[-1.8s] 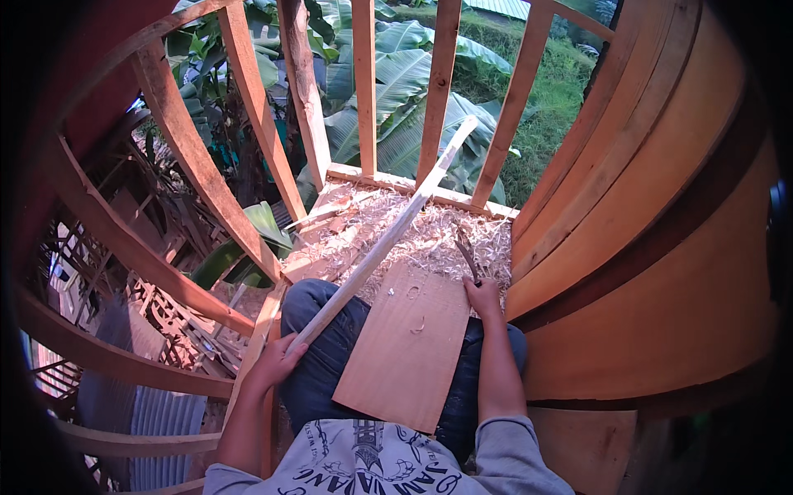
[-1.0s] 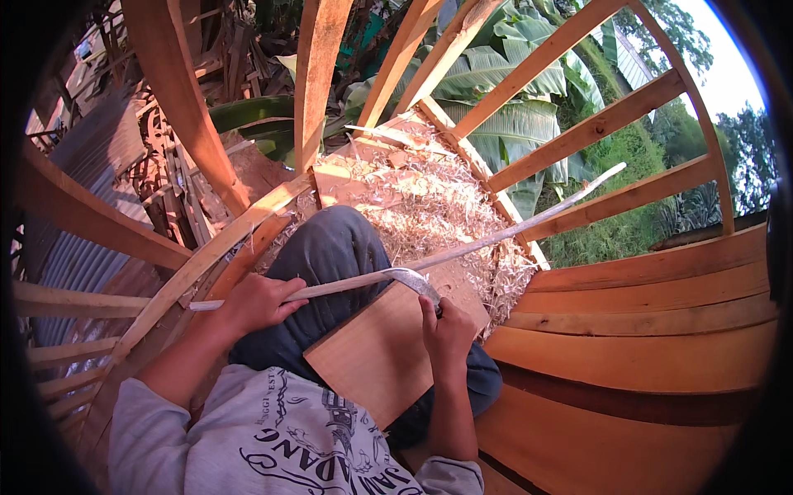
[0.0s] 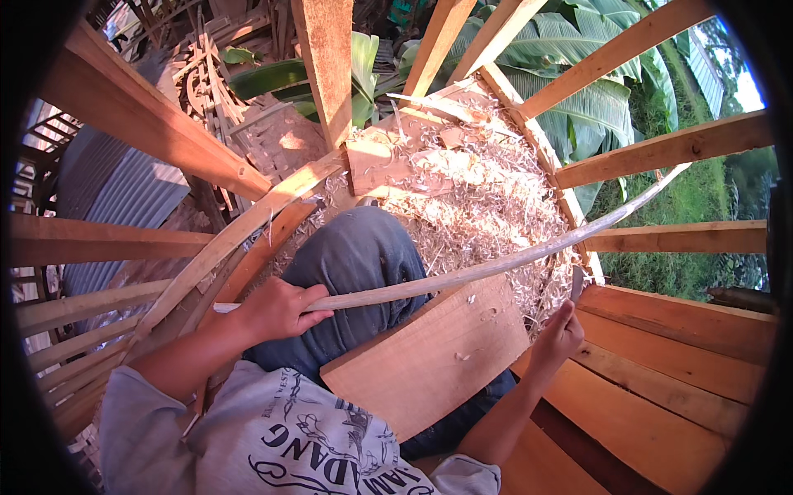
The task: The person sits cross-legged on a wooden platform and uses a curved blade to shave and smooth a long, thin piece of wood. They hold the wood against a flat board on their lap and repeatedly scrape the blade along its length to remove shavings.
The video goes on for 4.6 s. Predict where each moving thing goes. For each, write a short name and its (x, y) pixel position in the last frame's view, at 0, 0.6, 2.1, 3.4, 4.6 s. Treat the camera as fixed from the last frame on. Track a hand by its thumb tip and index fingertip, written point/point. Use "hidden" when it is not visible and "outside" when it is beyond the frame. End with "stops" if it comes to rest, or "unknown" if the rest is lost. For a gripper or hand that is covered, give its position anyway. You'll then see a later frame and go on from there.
long thin wooden stick: (496, 266) (481, 252) (494, 229) (472, 280) (510, 256)
curved knife: (576, 288) (514, 265) (473, 280) (597, 298) (574, 291)
left hand: (328, 317)/(316, 304) (320, 313)/(308, 301) (304, 308)/(300, 296) (319, 317)/(321, 300) (313, 313)/(308, 302)
right hand: (570, 297)/(550, 327) (505, 273)/(522, 299) (474, 292)/(492, 310) (590, 307)/(565, 325) (566, 303)/(545, 319)

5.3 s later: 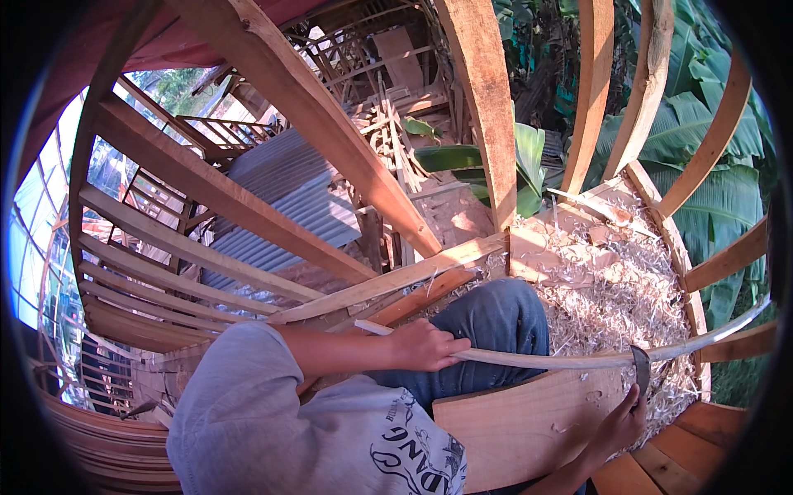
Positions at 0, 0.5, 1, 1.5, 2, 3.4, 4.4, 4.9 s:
long thin wooden stick: (589, 363) (625, 355) (634, 338) (632, 325) (632, 325) (631, 323) (633, 320) (637, 320)
curved knife: (642, 372) (602, 380) (592, 374) (583, 364) (584, 365) (604, 360) (643, 373) (654, 392)
left hand: (454, 360)/(460, 347) (447, 354)/(446, 345) (439, 347)/(439, 339) (437, 344)/(436, 337) stops
right hand: (638, 386)/(630, 397) (600, 389)/(601, 409) (592, 387)/(594, 404) (581, 380)/(586, 398) (592, 382)/(594, 401) (597, 377)/(596, 397) (637, 387)/(616, 403) (644, 398)/(610, 414)

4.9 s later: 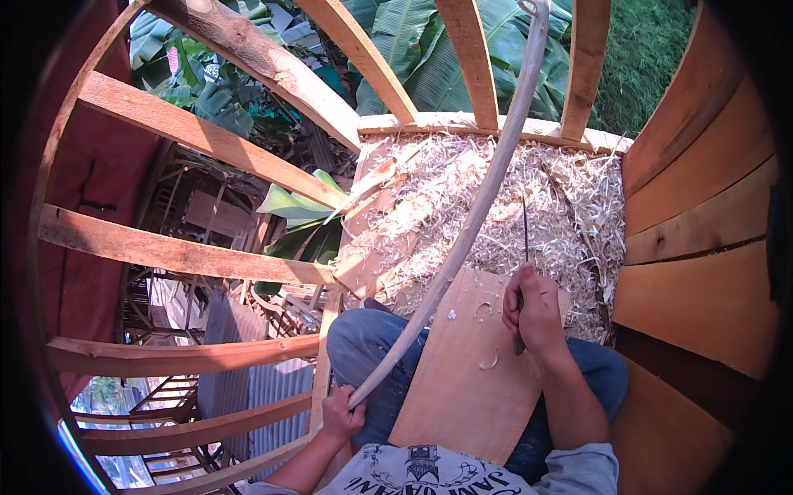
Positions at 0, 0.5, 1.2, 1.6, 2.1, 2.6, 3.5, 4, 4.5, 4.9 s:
long thin wooden stick: (483, 205) (471, 204) (477, 200) (477, 198) (472, 197) (472, 196) (468, 195) (464, 196) (478, 194) (492, 210)
curved knife: (527, 247) (476, 282) (467, 286) (460, 291) (427, 336) (463, 288) (434, 325) (447, 297) (562, 226) (453, 305)
right hand: (519, 267)/(512, 310) (480, 300)/(514, 309) (470, 307)/(502, 315) (461, 317)/(496, 320) (442, 339)/(473, 335) (466, 309)/(493, 317) (449, 333)/(475, 330) (461, 313)/(487, 314) (553, 245)/(542, 286) (462, 318)/(488, 318)

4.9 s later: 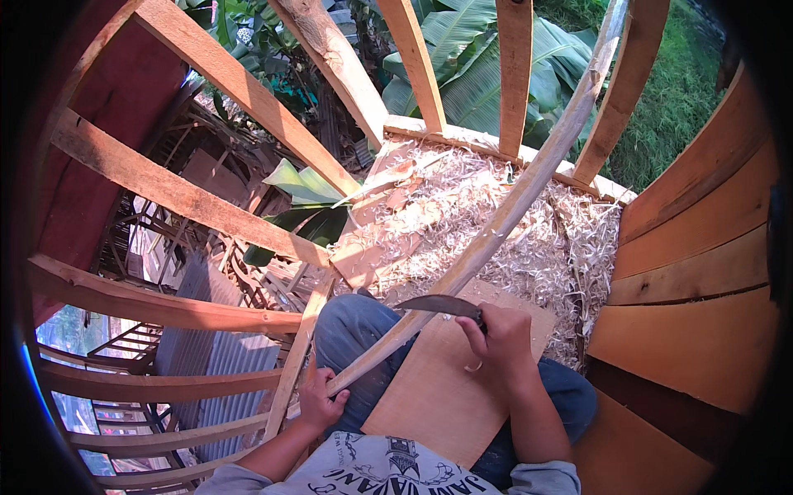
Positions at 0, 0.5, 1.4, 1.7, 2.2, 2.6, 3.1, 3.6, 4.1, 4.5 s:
long thin wooden stick: (498, 229) (516, 232) (507, 222) (504, 214) (502, 216) (514, 215) (504, 224) (496, 236) (483, 255) (444, 294)
curved knife: (451, 306) (488, 289) (492, 277) (471, 283) (487, 267) (536, 241) (454, 304) (438, 318) (442, 325) (555, 232)
right hand: (458, 319)/(481, 324) (488, 301)/(495, 308) (493, 293)/(505, 304) (480, 297)/(494, 307) (484, 289)/(503, 303) (524, 269)/(525, 292) (458, 318)/(487, 325) (447, 326)/(475, 332) (448, 332)/(480, 336) (548, 257)/(559, 285)

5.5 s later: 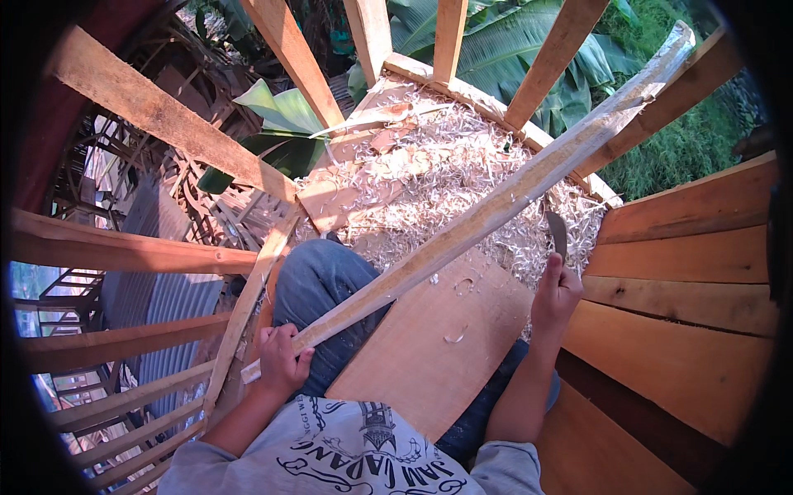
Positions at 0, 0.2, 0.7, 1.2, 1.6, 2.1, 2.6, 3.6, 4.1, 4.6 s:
long thin wooden stick: (489, 214) (484, 218) (480, 219) (485, 207) (493, 207) (494, 213) (475, 212) (476, 191) (472, 191) (485, 195)
curved knife: (559, 238) (406, 294) (484, 244) (523, 254) (474, 256) (617, 206) (532, 213) (533, 246) (465, 243) (520, 238)
left hand: (315, 349)/(296, 332) (314, 349)/(295, 333) (318, 347)/(298, 334) (314, 346)/(297, 330) (311, 349)/(293, 332) (310, 347)/(294, 330) (311, 348)/(292, 332) (293, 334)/(287, 327) (304, 333)/(291, 327) (302, 334)/(289, 325)
right hand: (539, 255)/(535, 285) (417, 304)/(451, 312) (482, 258)/(507, 277) (511, 271)/(522, 293) (470, 265)/(505, 284) (602, 218)/(591, 257) (516, 225)/(542, 254) (523, 257)/(524, 281) (459, 258)/(495, 275) (510, 252)/(518, 269)

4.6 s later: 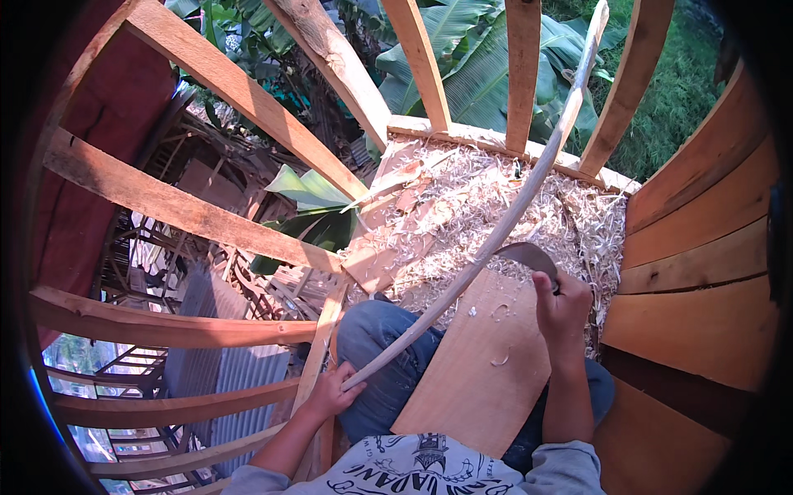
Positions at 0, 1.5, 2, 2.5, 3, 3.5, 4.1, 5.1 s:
long thin wooden stick: (506, 226) (499, 232) (504, 261) (490, 259) (500, 255) (502, 262) (473, 247) (450, 308)
curved knife: (535, 259) (449, 299) (594, 220) (487, 267) (536, 231) (515, 273) (559, 238) (544, 265)
left hand: (365, 384)/(353, 379) (368, 383)/(355, 377) (374, 384)/(360, 379) (376, 383)/(363, 378) (374, 384)/(360, 379) (386, 403)/(359, 380) (381, 385)/(370, 384) (391, 388)/(374, 382)
right hand: (527, 274)/(544, 287) (469, 301)/(502, 309) (584, 238)/(589, 268) (502, 269)/(528, 278) (524, 253)/(509, 244) (466, 299)/(460, 291) (544, 255)/(540, 273) (537, 283)/(538, 302)

